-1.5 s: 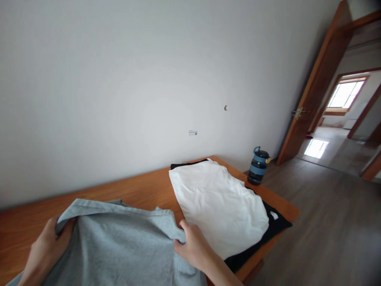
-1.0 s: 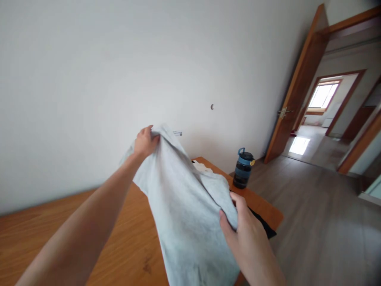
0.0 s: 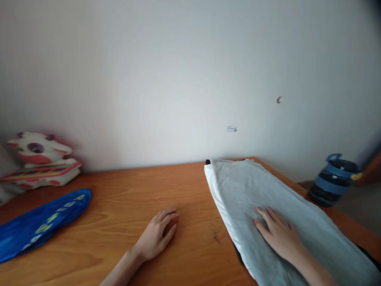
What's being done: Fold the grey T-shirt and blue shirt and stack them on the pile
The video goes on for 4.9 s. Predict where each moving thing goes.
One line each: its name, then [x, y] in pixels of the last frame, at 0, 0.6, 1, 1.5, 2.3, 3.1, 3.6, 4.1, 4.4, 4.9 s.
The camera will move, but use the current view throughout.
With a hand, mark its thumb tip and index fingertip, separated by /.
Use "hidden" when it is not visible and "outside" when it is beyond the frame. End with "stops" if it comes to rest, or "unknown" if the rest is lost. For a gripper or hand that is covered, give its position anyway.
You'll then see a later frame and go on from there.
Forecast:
blue printed T-shirt: [42, 222] [42, 222] [42, 222] [44, 224] [151, 245] [144, 241] [140, 238] [151, 228] [155, 227] [148, 247]
left hand: [173, 226]/[180, 218] [140, 223]/[147, 218] [133, 218]/[138, 211] [82, 222]/[92, 215] [147, 236]/[145, 217] unknown
right hand: [259, 221]/[258, 211] [180, 205]/[179, 199] [175, 211]/[174, 208] [176, 210]/[175, 208] [172, 211]/[175, 209] [179, 202]/[180, 194] [163, 223]/[163, 214] [178, 210]/[178, 196] [165, 225]/[155, 217] [178, 250]/[174, 247]

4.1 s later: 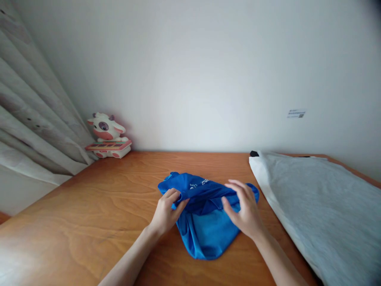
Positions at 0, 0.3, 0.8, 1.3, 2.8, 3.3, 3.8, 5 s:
blue printed T-shirt: [205, 213] [210, 213] [211, 238] [214, 235] [202, 221] [198, 210] [200, 225] [189, 228]
left hand: [186, 199]/[183, 206] [201, 232]/[202, 199] [174, 232]/[171, 239] [193, 176]/[194, 167] [185, 196]/[189, 189] [172, 177]/[170, 172] [165, 231]/[170, 193] [154, 170]/[156, 161]
right hand: [227, 200]/[228, 184] [213, 212]/[203, 200] [237, 245]/[231, 239] [231, 186]/[232, 173] [239, 194]/[231, 189] [236, 183]/[237, 176] [260, 259]/[236, 203] [200, 196]/[199, 193]

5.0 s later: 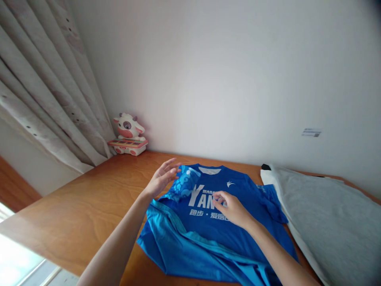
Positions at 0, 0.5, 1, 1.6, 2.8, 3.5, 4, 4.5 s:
left hand: [175, 170]/[175, 162] [178, 211]/[183, 197] [182, 199]/[184, 192] [181, 199]/[184, 186] [218, 196]/[220, 191] [232, 197]/[235, 193] [169, 198]/[156, 205] [166, 207]/[157, 206]
right hand: [214, 200]/[212, 197] [198, 185]/[201, 186] [200, 186]/[203, 181] [274, 198]/[280, 202] [263, 214]/[250, 201] [248, 207]/[244, 198] [259, 208]/[259, 219] [263, 270]/[271, 273]

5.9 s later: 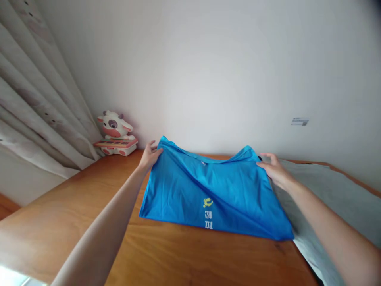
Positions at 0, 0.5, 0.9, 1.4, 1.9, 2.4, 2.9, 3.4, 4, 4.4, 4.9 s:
blue printed T-shirt: [211, 195] [210, 186] [212, 187] [212, 204] [210, 218] [209, 217] [203, 239] [204, 231] [262, 215] [339, 244] [356, 254]
left hand: [164, 150]/[161, 145] [163, 187]/[157, 188] [156, 185]/[151, 183] [151, 215]/[148, 213] [137, 231]/[139, 228] [194, 208]/[187, 190] [172, 201]/[168, 195] [185, 184]/[181, 186] [233, 144]/[225, 141] [359, 179]/[353, 161] [324, 205]/[317, 195]

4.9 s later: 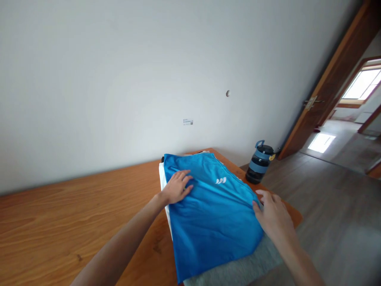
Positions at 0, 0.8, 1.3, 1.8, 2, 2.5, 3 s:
blue printed T-shirt: [210, 214] [211, 214] [201, 192] stops
left hand: [191, 189]/[190, 182] [202, 220]/[200, 200] [115, 221]/[122, 213] [57, 253]/[68, 237] [57, 253]/[71, 239] stops
right hand: [254, 199]/[254, 192] [219, 199]/[224, 188] [176, 199]/[180, 194] [118, 225]/[119, 213] [120, 227]/[121, 216] [119, 228]/[121, 218] [118, 228]/[119, 219]

